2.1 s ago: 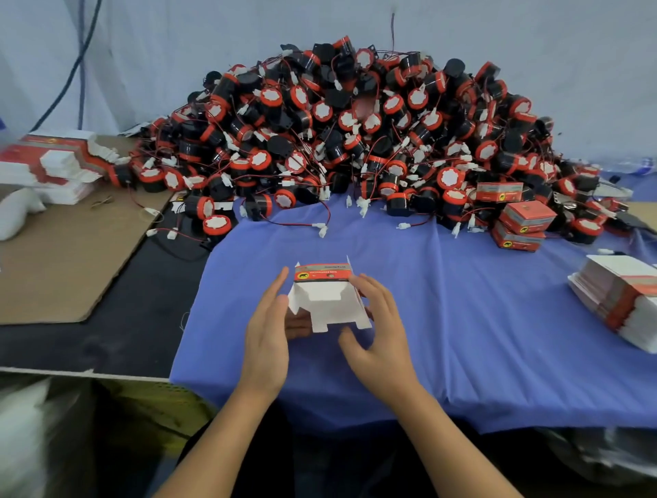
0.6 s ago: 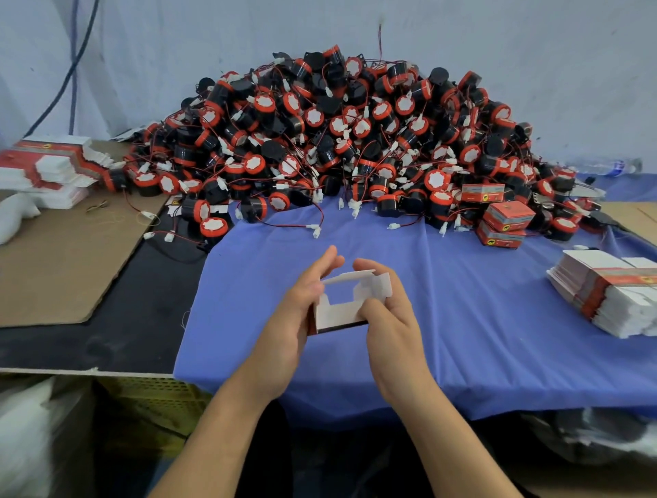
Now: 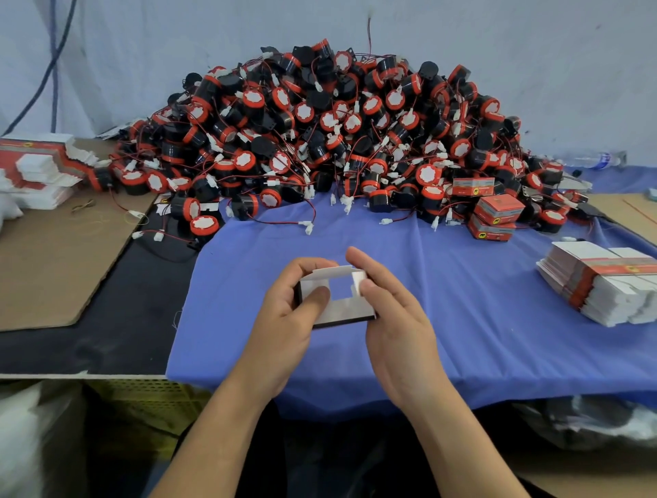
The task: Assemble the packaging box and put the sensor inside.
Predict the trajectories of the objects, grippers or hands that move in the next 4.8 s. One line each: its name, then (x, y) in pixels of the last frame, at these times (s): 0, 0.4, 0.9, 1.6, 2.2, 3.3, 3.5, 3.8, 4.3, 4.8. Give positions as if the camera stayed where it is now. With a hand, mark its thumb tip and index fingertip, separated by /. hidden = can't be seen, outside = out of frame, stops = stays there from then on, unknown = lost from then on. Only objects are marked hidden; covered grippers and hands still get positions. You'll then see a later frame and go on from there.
red and white cardboard box: (335, 297) (335, 300) (334, 303) (336, 307) (334, 336) (339, 322) (330, 315) (329, 318) (329, 307) (339, 293)
left hand: (325, 287)/(336, 270) (327, 288)/(342, 276) (323, 304)/(339, 277) (327, 300)/(340, 271) (335, 335)/(354, 281) (331, 320)/(356, 271) (326, 315)/(343, 257) (327, 331)/(338, 263) (330, 351)/(350, 252) (329, 324)/(288, 244)
right hand: (362, 284)/(343, 255) (351, 287)/(344, 274) (356, 294)/(344, 277) (351, 297)/(341, 272) (343, 314)/(321, 292) (344, 330)/(340, 282) (341, 319)/(345, 278) (347, 317)/(345, 278) (355, 322)/(353, 283) (345, 317)/(347, 285)

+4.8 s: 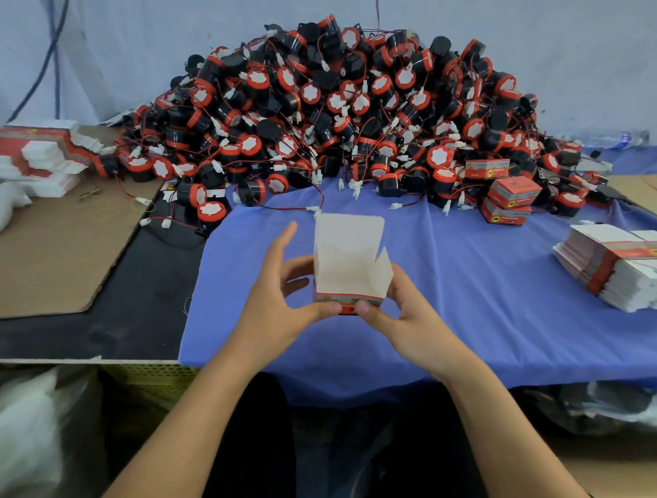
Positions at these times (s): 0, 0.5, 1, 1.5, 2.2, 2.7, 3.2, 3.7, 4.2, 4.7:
red and white cardboard box: (350, 279) (341, 308) (346, 310) (346, 310) (346, 310) (346, 310) (347, 305) (340, 308) (334, 304) (330, 307)
round red and black wired sensor: (251, 192) (251, 192) (251, 192) (254, 182) (338, 198) (345, 278) (338, 296) (334, 290) (328, 296) (323, 301)
left hand: (341, 310)/(298, 228) (326, 316)/(304, 264) (267, 206)/(252, 193) (262, 192)/(250, 182) (352, 219)/(336, 182) (357, 298)/(341, 269) (343, 304)/(335, 303) (341, 295)/(346, 286) (339, 317)/(339, 309) (312, 298)/(311, 293)
right hand: (357, 303)/(358, 270) (356, 310)/(366, 267) (307, 178)/(301, 187) (281, 196)/(264, 183) (385, 166)/(386, 163) (363, 236)/(372, 243) (362, 265)/(363, 267) (345, 277)/(346, 275) (335, 286)/(325, 294) (334, 293)/(325, 298)

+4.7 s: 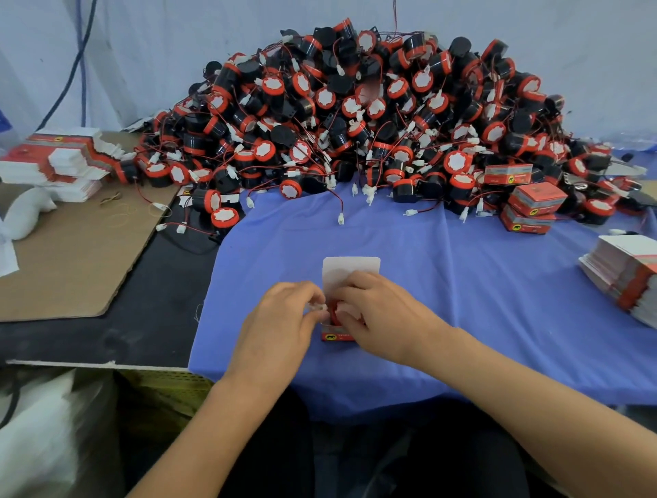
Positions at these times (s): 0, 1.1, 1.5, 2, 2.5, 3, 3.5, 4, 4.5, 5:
left hand: (321, 309)/(321, 304) (339, 312)/(340, 307) (337, 307)/(326, 271) (338, 325)/(338, 306) (331, 312)/(338, 297) (330, 311)/(336, 299) (324, 316)/(328, 310) (325, 312)/(332, 299) (331, 319)/(332, 307) (330, 320)/(328, 315)
right hand: (344, 305)/(335, 309) (368, 307)/(368, 304) (377, 306)/(379, 270) (375, 325)/(371, 299) (369, 313)/(363, 296) (366, 314)/(361, 297) (366, 320)/(363, 307) (360, 314)/(364, 305) (363, 314)/(361, 306) (371, 321)/(362, 312)

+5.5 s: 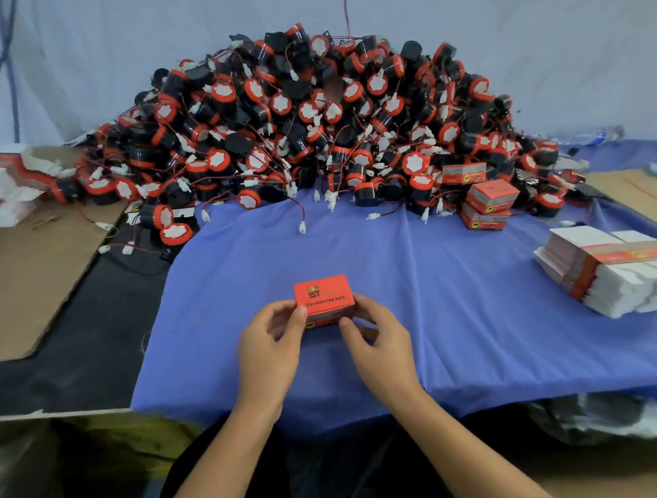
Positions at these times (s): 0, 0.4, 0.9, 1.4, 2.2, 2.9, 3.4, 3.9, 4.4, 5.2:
red and white cardboard box: (324, 300) (416, 235) (491, 170) (494, 175) (489, 171) stops
red and white cardboard box: (614, 253) (614, 253) (614, 253) (614, 253) (633, 254) (533, 217) (321, 257) (304, 302) (295, 300) (283, 310)
left hand: (300, 307)/(300, 306) (398, 254)/(395, 227) (478, 195)/(481, 169) (482, 202)/(478, 168) (609, 270)/(608, 289) (487, 232)/(492, 220) (330, 293)/(307, 255) (302, 329)/(273, 301) (286, 310)/(276, 286) (264, 297)/(287, 276)
right hand: (347, 320)/(344, 296) (428, 266)/(450, 234) (500, 191)/(512, 167) (503, 200)/(522, 174) (621, 280)/(618, 280) (559, 236)/(587, 208) (332, 287)/(352, 252) (313, 320)/(337, 296) (298, 325)/(315, 295) (288, 363)/(302, 257)

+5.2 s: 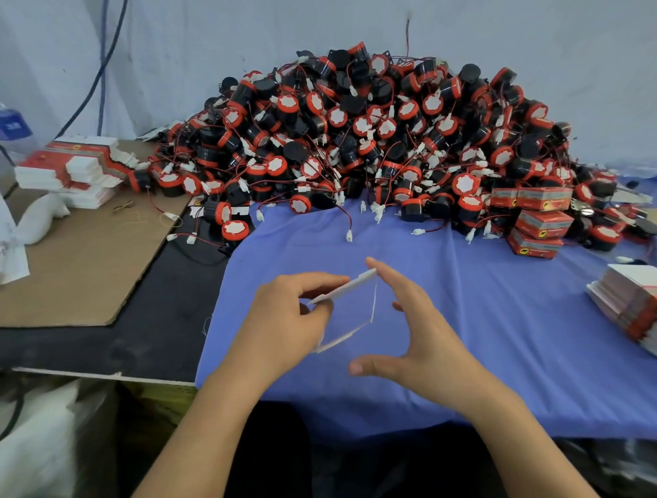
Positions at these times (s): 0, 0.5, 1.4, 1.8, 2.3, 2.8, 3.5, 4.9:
red and white cardboard box: (344, 311) (355, 295) (364, 330) (360, 326) (349, 322) (357, 338) (344, 338) (370, 320)
left hand: (327, 297)/(351, 280) (348, 309)/(336, 255) (357, 347)/(361, 298) (343, 310)/(346, 281) (336, 311)/(349, 317) (342, 330)/(366, 331) (333, 322)/(340, 305) (358, 342)/(366, 317)
right hand: (349, 361)/(369, 264) (371, 321)/(365, 280) (383, 337)/(371, 298) (384, 315)/(368, 291) (380, 321)/(393, 299) (377, 329)/(406, 326) (370, 382)/(356, 329) (378, 347)/(413, 289)

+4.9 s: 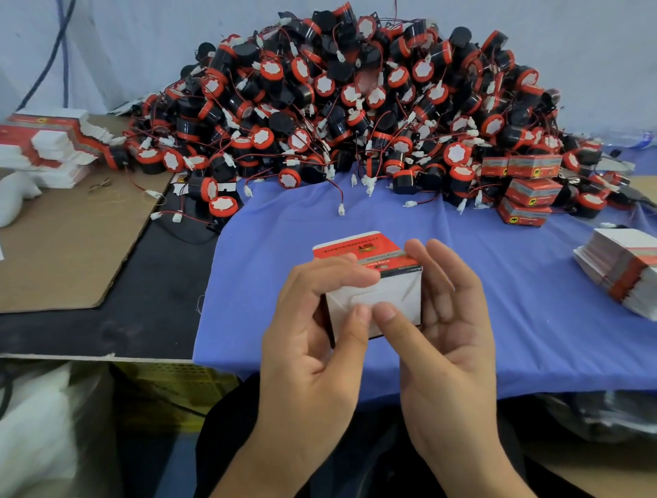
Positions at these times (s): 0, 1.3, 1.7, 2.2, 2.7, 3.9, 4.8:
red and white cardboard box: (372, 285) (372, 298) (386, 308) (371, 315) (359, 276) (352, 293) (352, 293)
round red and black wired sensor: (224, 208) (224, 208) (224, 208) (224, 208) (224, 208) (224, 208) (218, 181)
left hand: (362, 306)/(372, 278) (350, 302)/(341, 279) (362, 311)/(363, 284) (404, 347)/(353, 251) (366, 326)/(323, 267) (234, 241)/(227, 223) (213, 188)/(206, 179)
right hand: (382, 312)/(416, 251) (366, 315)/(398, 273) (369, 317)/(398, 273) (397, 314)/(416, 237) (409, 279)/(438, 231) (235, 251)/(239, 226) (229, 218)/(233, 182)

